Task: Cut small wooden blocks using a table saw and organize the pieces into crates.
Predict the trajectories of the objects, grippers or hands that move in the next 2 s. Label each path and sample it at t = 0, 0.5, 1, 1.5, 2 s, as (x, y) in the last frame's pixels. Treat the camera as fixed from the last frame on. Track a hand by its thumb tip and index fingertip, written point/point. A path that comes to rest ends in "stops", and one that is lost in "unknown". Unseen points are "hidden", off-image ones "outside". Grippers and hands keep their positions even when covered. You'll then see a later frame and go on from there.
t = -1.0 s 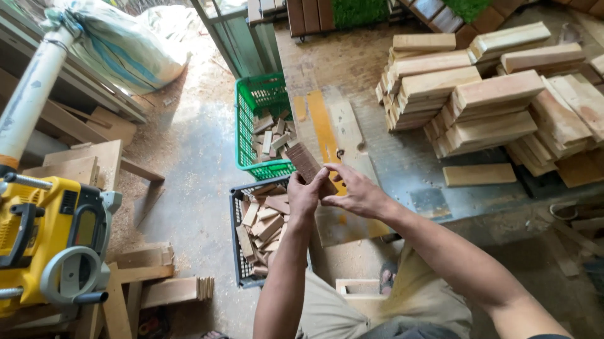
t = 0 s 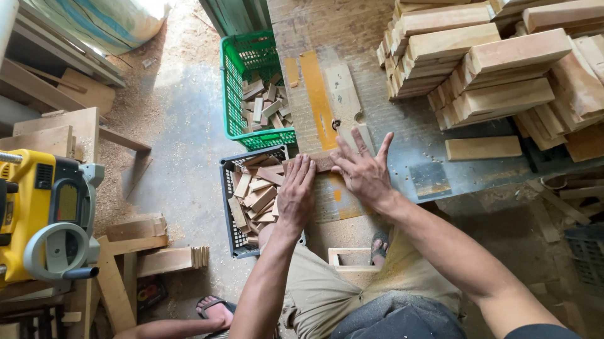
small reddish-brown wooden block: (313, 163) (308, 129) (304, 105) (308, 101) (336, 146)
left hand: (305, 181)/(314, 163) (300, 148)/(308, 130) (299, 122)/(304, 104) (317, 112)/(308, 105) (329, 140)/(334, 135)
right hand: (328, 168)/(331, 155) (324, 131)/(326, 122) (322, 108)/(319, 100) (330, 104)/(326, 90) (341, 130)/(339, 103)

